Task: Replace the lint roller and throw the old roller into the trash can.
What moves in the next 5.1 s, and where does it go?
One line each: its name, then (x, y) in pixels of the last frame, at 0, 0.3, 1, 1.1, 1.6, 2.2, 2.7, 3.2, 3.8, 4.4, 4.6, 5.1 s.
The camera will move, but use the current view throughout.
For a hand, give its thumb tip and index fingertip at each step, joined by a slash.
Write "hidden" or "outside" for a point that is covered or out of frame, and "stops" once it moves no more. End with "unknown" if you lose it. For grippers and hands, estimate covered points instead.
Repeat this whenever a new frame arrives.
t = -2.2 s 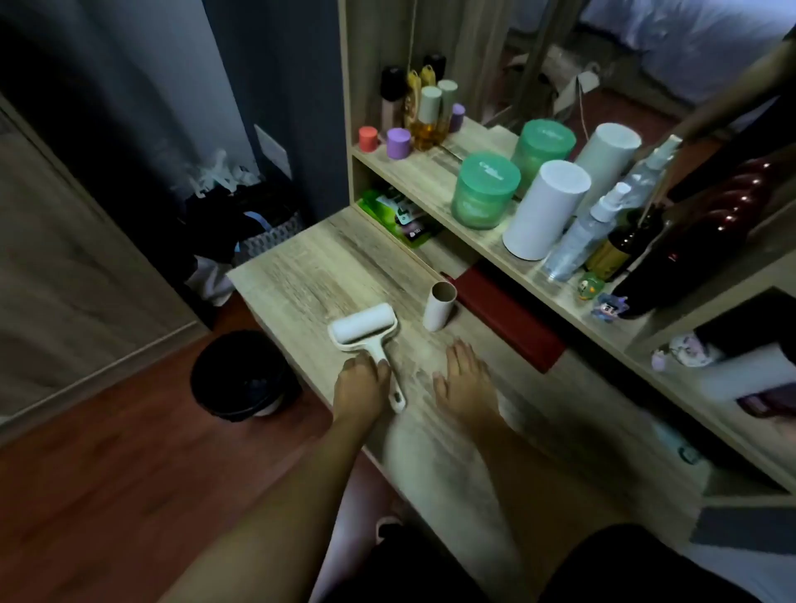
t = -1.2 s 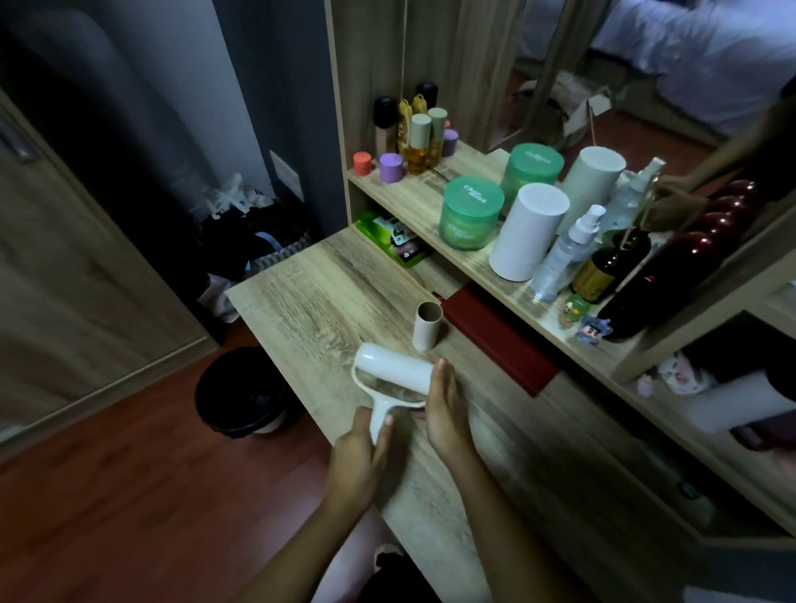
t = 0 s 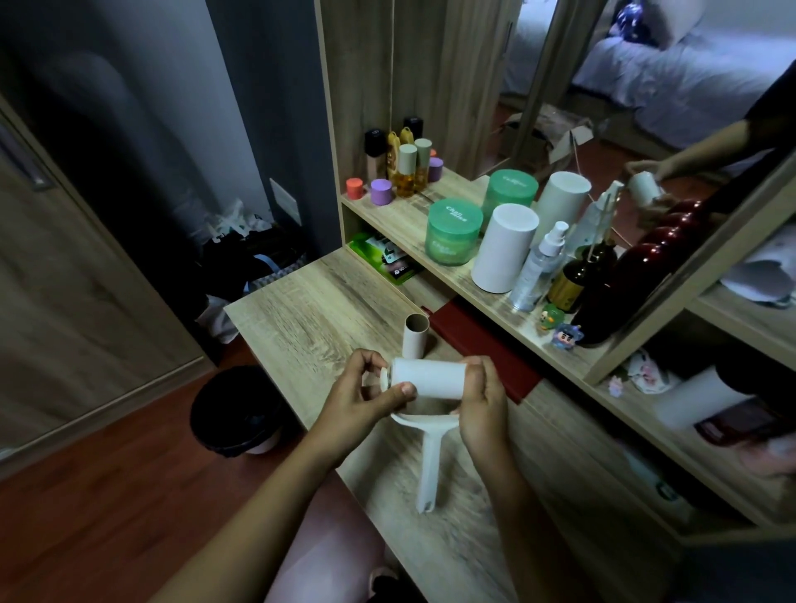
white lint roll: (429, 378) (427, 380) (429, 397) (427, 398) (417, 399) (391, 403) (402, 402) (375, 404) (370, 407) (420, 411) (431, 408) (452, 386)
white lint roller handle: (432, 438) (427, 442) (442, 457) (441, 457) (456, 459) (464, 483) stops
round white end cap: hidden hidden hidden hidden (458, 397) (446, 395) (437, 394) (430, 390) (410, 391) stops
round white end cap: (384, 379) (382, 383) hidden hidden hidden hidden hidden hidden hidden (377, 408) (367, 401) (379, 417)
left hand: (412, 387)/(390, 366) (408, 383)/(404, 348) (406, 395)/(396, 371) (402, 397)/(392, 376) (393, 395)/(388, 388) (369, 405)/(371, 396) (377, 401)/(378, 391) (353, 404)/(346, 396) (349, 405)/(340, 396) (386, 411)/(381, 397) (377, 401)/(363, 394) (386, 429)/(376, 394)
right hand: (472, 363)/(457, 362) (470, 367)/(458, 371) (471, 383)/(453, 379) (468, 382)/(454, 377) (467, 389)/(451, 384) (458, 415)/(453, 412) (439, 387)/(431, 379) (423, 386)/(420, 377) (430, 364)/(430, 360) (425, 401)/(433, 401) (425, 421)/(445, 408) (445, 376)/(440, 381)

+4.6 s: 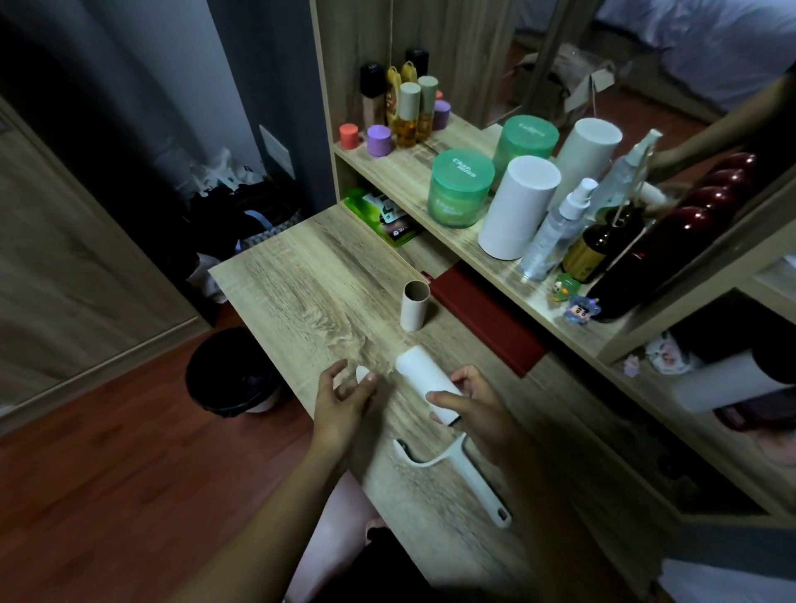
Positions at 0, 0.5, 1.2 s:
white lint roll: (430, 384) (454, 363) (341, 350)
round white end cap: (362, 374) (375, 389) hidden
left hand: (372, 376)/(358, 366) (382, 402)/(372, 365) (262, 353)/(241, 336)
right hand: (423, 398)/(445, 384) (446, 352)/(441, 357) (330, 342)/(329, 345)

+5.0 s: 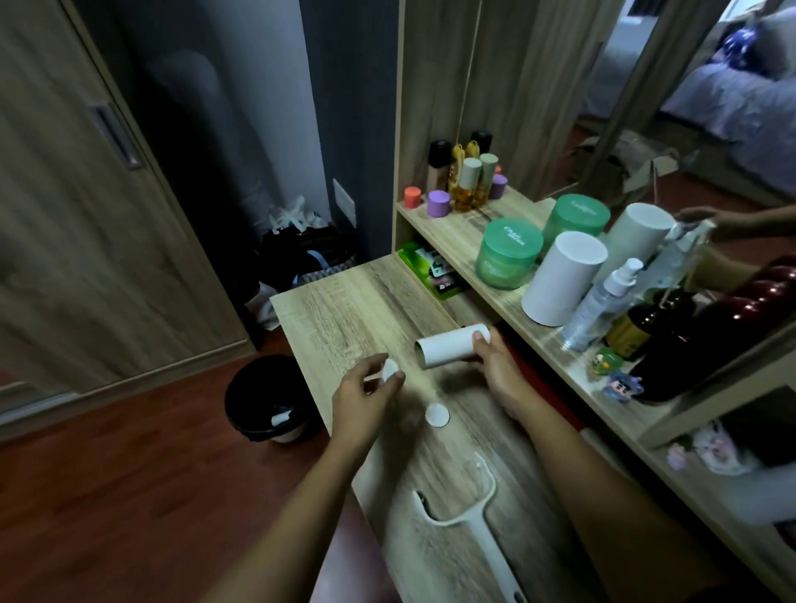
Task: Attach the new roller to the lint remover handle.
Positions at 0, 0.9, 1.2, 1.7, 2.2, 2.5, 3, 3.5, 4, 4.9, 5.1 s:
white lint roll: (453, 346) (433, 326) (416, 323) (397, 316) (386, 355) (391, 357) (402, 359) (429, 385) (445, 430) (434, 431) (434, 435)
white lint roller handle: (476, 522) (476, 522) (476, 522) (476, 522) (476, 522) (476, 522) (476, 522) (476, 522) (479, 516) (490, 487) (493, 486)
round white end cap: (437, 415) (437, 415) (437, 415) (433, 415) (432, 357) (434, 359) hidden hidden hidden hidden hidden
round white end cap: (389, 369) (390, 334) (373, 331) hidden hidden hidden hidden hidden hidden hidden hidden
left hand: (401, 374)/(391, 358) (403, 339)/(391, 315) (395, 333)/(375, 311) (372, 327)/(355, 304) (345, 348)/(349, 329) (354, 353)/(353, 337) (368, 375)/(370, 360) (432, 407)/(428, 385) (441, 449)/(440, 430) (448, 458)/(421, 373) (449, 458)/(423, 378)
right hand: (474, 335)/(469, 324) (455, 312)/(446, 302) (453, 314)/(452, 299) (432, 423)/(424, 403) (430, 373)/(429, 338) (429, 376)/(429, 342) (439, 356)/(434, 334) (458, 365)/(461, 338) (479, 484)/(486, 506) (482, 449)/(485, 474) (484, 448)/(484, 467)

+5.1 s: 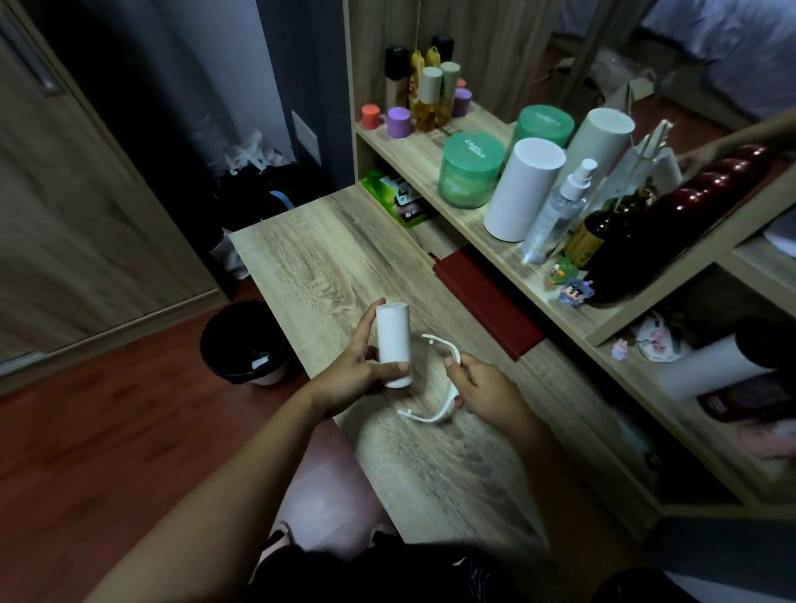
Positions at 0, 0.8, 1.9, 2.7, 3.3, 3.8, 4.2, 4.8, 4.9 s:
white lint roll: (394, 344) (395, 360) (384, 358) (388, 359) (380, 350) (371, 341) (365, 333) stops
white lint roller handle: (454, 389) (448, 378) (428, 371) (427, 364) (424, 358) (409, 358) (401, 353) (396, 361) (393, 368)
left hand: (411, 366)/(384, 295) (409, 374)/(384, 327) (399, 350)/(388, 329) (404, 351)/(406, 335) (407, 346)/(391, 318) (392, 359)/(379, 312) (387, 352)/(376, 304) (390, 337)/(371, 303) (389, 341)/(375, 300)
right hand: (446, 358)/(447, 377) (434, 346)/(439, 367) (419, 336)/(423, 360) (417, 327)/(422, 358) (418, 321)/(417, 348) (406, 318)/(408, 341) (404, 313)/(404, 338) (404, 350)/(391, 344) (398, 357)/(384, 345)

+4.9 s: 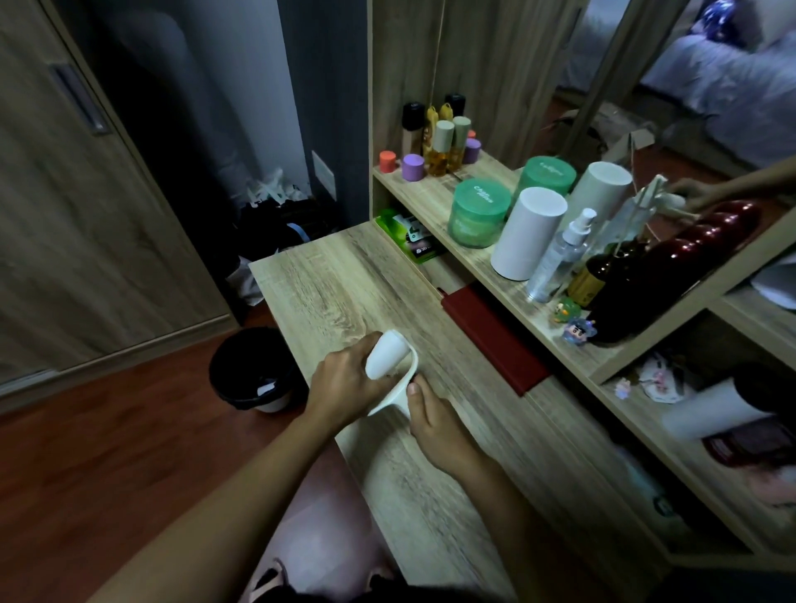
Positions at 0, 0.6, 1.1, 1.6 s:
white lint roll: (381, 361) (404, 336) (394, 312) (192, 255)
white lint roller handle: (402, 397) (425, 378) (413, 354) (216, 299)
left hand: (398, 370)/(386, 331) (350, 296)/(335, 267) (344, 302)/(336, 273) (109, 261)/(132, 231)
right hand: (407, 387)/(393, 375) (434, 371)/(413, 383) (420, 345)/(398, 355) (191, 297)/(207, 307)

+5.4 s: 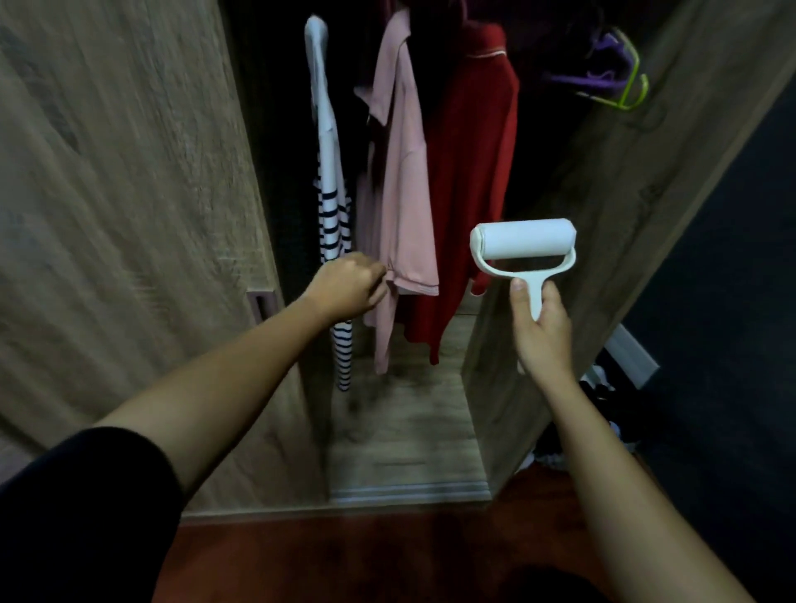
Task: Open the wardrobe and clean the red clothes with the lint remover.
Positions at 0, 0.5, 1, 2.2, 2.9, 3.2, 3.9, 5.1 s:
white lint roll: (525, 239) (584, 205) (483, 147) (352, 269) (357, 286) (359, 293) (363, 202) (360, 252)
white lint roller handle: (535, 283) (591, 244) (494, 185) (373, 283) (373, 297) (373, 303) (384, 228) (381, 265)
red polo shirt: (470, 180) (460, 168) (391, 204) (369, 174) (373, 164) (375, 159) (369, 156) (369, 152)
left hand: (387, 278)/(375, 274) (501, 225)/(490, 228) (334, 194)/(331, 198) (265, 162)/(275, 168) unknown
right hand: (519, 280)/(515, 289) (576, 236)/(569, 246) (484, 198)/(487, 198) (372, 286)/(375, 291) unknown

